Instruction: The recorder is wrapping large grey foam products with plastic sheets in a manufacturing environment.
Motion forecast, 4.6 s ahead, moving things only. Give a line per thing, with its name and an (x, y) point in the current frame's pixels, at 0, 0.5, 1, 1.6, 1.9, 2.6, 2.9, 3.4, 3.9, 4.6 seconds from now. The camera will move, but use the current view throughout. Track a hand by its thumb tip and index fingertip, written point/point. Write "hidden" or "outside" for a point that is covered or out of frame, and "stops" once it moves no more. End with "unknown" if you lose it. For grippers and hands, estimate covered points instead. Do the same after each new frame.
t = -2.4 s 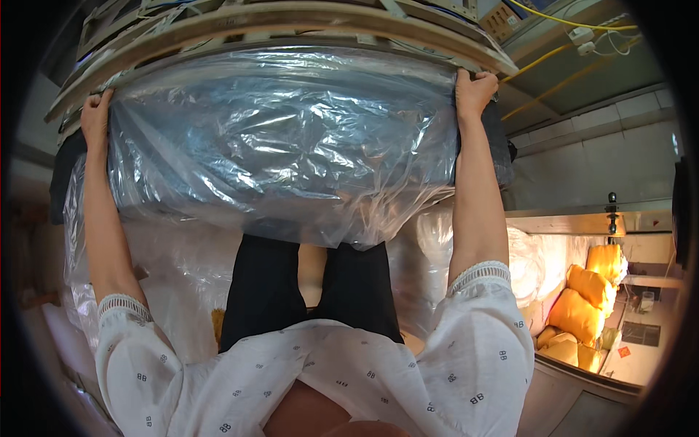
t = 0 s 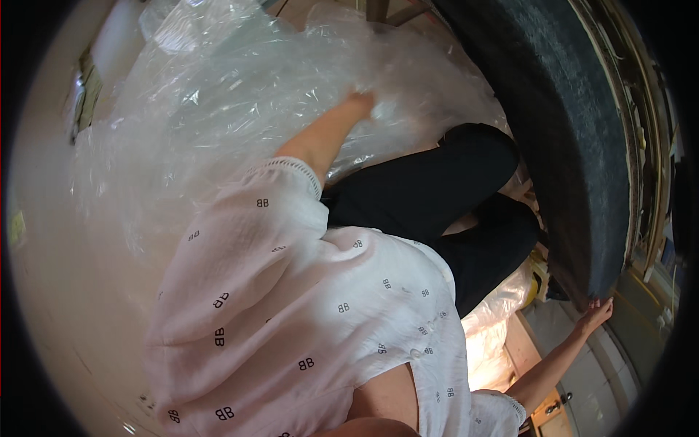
clear plastic sheet: (366, 93) (222, 147) (223, 139) (219, 125) hidden hidden hidden hidden hidden hidden
clear plastic sheet: hidden hidden hidden hidden (477, 279) (477, 271) (495, 284) (544, 334) (524, 217) (503, 142)
left hand: (371, 123)/(367, 96) (346, 158)/(336, 150) (270, 133)/(266, 133) (290, 146)/(280, 137) (247, 169)/(243, 164) (280, 65)/(262, 77) (533, 217)/(519, 212) (532, 310)/(534, 299) unknown
right hand: (613, 298)/(608, 296) (615, 276)/(612, 275) (616, 281)/(616, 281) (568, 330)/(567, 332) (519, 308)/(517, 309) (487, 270)/(483, 277) (497, 317)/(498, 313) (600, 347)/(603, 349) (603, 232)/(615, 232) (605, 247)/(613, 238)

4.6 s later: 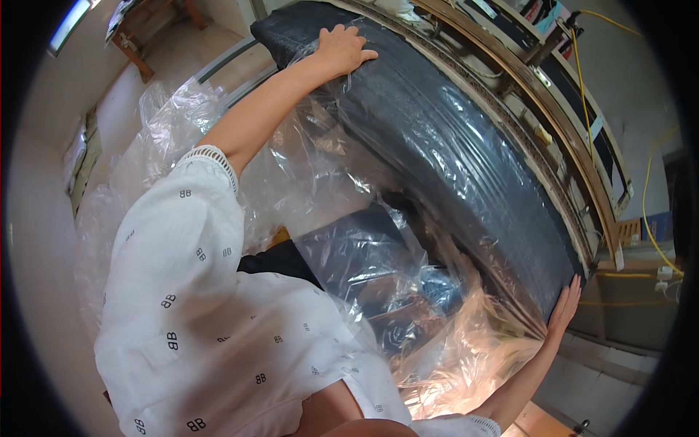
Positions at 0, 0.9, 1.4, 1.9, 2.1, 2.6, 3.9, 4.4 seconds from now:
clear plastic sheet: (415, 213) (413, 192) (431, 193) (432, 205) (433, 206) (418, 202) (412, 163) (412, 163)
large clear plastic bag: hidden (178, 141) (178, 141) (178, 141) (178, 141) (182, 139) (209, 186) (483, 349)
left hand: (380, 60)/(367, 37) (209, 237)/(202, 228) (147, 191)/(156, 185) (171, 224)/(174, 227) (170, 177)/(169, 181) (204, 121)/(204, 123) (354, 355)/(365, 342) (516, 261)/(513, 269)
right hand: (567, 289)/(577, 277) (554, 240)/(563, 232) (563, 230)/(566, 226) (567, 238)/(570, 231) (573, 230)/(577, 227) (571, 220)/(572, 211) (301, 170)/(302, 158) (444, 317)/(450, 321)

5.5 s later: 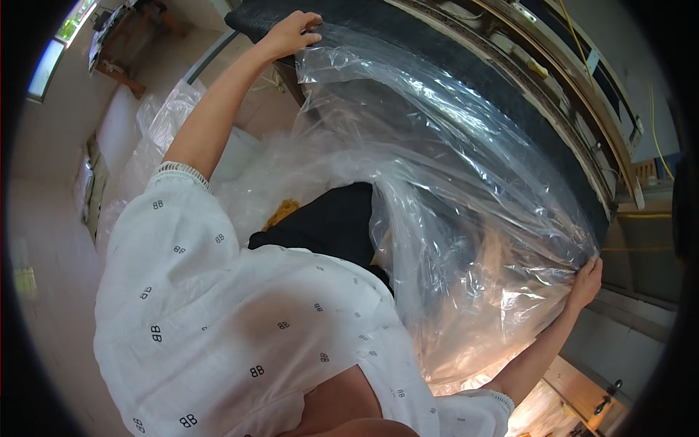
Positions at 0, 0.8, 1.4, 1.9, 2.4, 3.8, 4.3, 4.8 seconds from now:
large clear plastic bag: (453, 197) (442, 168) (418, 134) (411, 133) (407, 144) (390, 201) (391, 204) (458, 192)
left hand: (314, 33)/(317, 29) (272, 42)/(271, 56) (308, 8)/(304, 8) outside outside outside outside outside
right hand: (592, 255)/(590, 257) (592, 232)/(592, 236) (592, 239)/(590, 240) (569, 277)/(568, 283) (536, 314)/(531, 320) (496, 268)/(499, 270) (500, 273)/(502, 272) (592, 250)/(599, 247)

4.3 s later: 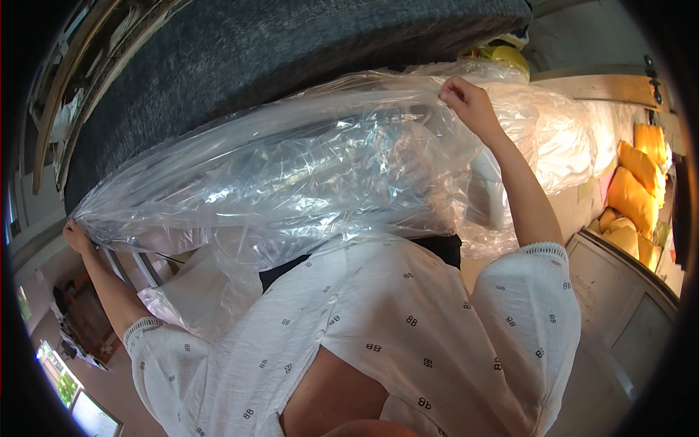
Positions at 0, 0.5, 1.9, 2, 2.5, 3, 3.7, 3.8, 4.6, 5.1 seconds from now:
large clear plastic bag: (300, 169) (317, 100) (266, 80) (270, 100) (266, 85) (255, 85) (258, 88) (261, 90) (394, 137) (329, 194)
left hand: (70, 219)/(69, 222) (74, 220)/(73, 223) (59, 215)/(61, 215) (65, 210)/(67, 212) (60, 177)/(63, 179) (61, 173)/(66, 177) (47, 220)/(51, 216) (45, 228)/(48, 224) (120, 220)/(119, 213) unknown
right hand: (446, 94)/(447, 90) outside unknown

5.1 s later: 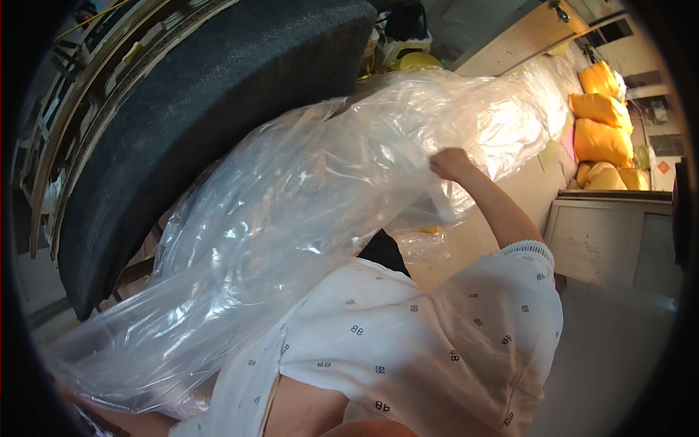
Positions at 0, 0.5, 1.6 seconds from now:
large clear plastic bag: (278, 235) (343, 124) (174, 207)
right hand: (442, 173)/(444, 173) (559, 22)/(551, 25) outside

